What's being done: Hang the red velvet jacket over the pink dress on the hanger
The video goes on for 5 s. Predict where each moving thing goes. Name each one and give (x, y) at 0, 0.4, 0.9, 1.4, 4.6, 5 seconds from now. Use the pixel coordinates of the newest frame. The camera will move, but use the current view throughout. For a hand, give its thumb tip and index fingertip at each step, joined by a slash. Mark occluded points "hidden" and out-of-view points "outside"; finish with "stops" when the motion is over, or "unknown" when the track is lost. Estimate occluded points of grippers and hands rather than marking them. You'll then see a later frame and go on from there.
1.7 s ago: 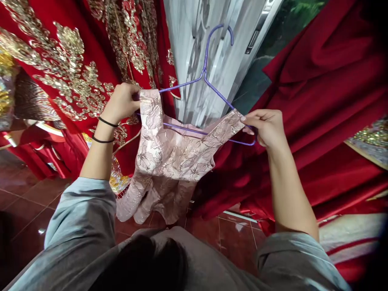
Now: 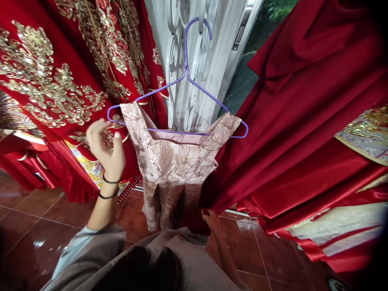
red velvet jacket: hidden hidden (187, 187) (155, 199) (180, 118) (178, 112)
left hand: (119, 134)/(113, 124) (196, 206)/(201, 184) (133, 154)/(132, 161) (145, 156)/(148, 163) (143, 91)/(136, 91) (110, 69)/(107, 69)

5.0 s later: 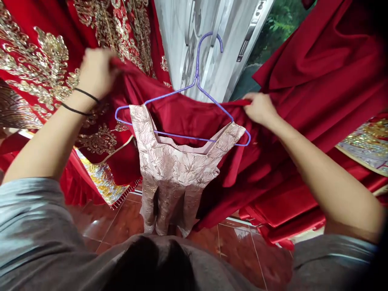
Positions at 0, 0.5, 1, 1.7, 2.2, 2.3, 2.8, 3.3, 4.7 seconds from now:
red velvet jacket: (185, 117) (187, 119) (185, 119) (188, 137) (194, 141) (194, 140) (188, 144) stops
left hand: (122, 73)/(119, 73) (97, 97)/(91, 85) unknown
right hand: (245, 108)/(239, 107) (258, 125)/(262, 111) (214, 137)/(214, 114) (204, 155)/(215, 134) (197, 157)/(195, 157) (197, 152)/(197, 150) (180, 171)/(193, 150) (189, 170)/(184, 166) (156, 189)/(156, 176)

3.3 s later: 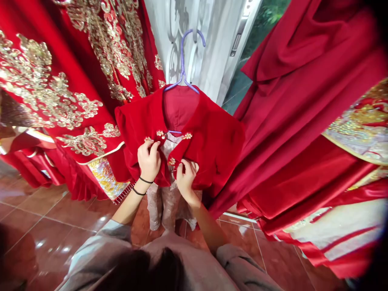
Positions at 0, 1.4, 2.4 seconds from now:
left hand: (154, 151)/(156, 141) (162, 154)/(162, 145) (146, 134)/(135, 127)
right hand: (182, 164)/(178, 161) (151, 183)/(151, 170) (204, 166)/(206, 165)

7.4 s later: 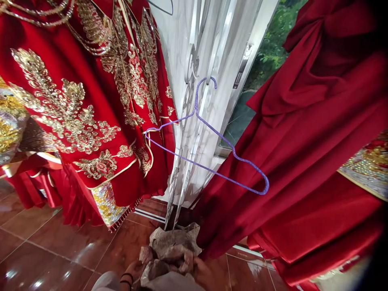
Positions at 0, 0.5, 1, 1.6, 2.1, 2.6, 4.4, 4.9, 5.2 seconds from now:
pink brocade dress: hidden (190, 237) (198, 225) (178, 204) (172, 187) (176, 188) (186, 193) stops

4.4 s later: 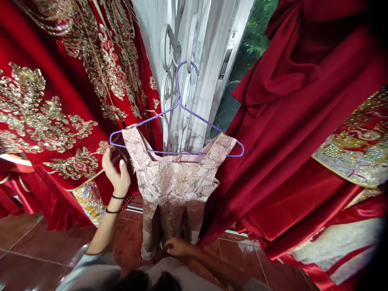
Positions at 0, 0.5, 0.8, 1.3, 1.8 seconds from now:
red velvet jacket: hidden hidden hidden (180, 198) (163, 194)
left hand: (123, 163)/(111, 151) (150, 212)/(150, 209) (150, 205)/(151, 206) (170, 191)/(169, 176) (113, 163)/(108, 168)

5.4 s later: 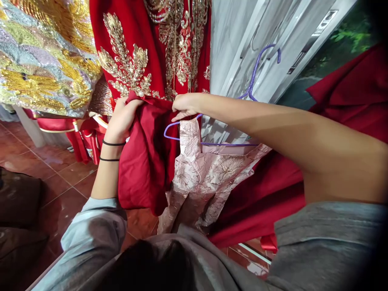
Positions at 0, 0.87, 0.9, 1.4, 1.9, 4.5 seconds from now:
red velvet jacket: (145, 154) (190, 147) (192, 147) (198, 151) (197, 153) (200, 149)
left hand: (145, 97)/(142, 100) (213, 176)/(214, 177) (217, 177)/(215, 177) (224, 114)/(212, 107) (228, 112)/(220, 107) (231, 112)/(227, 99)

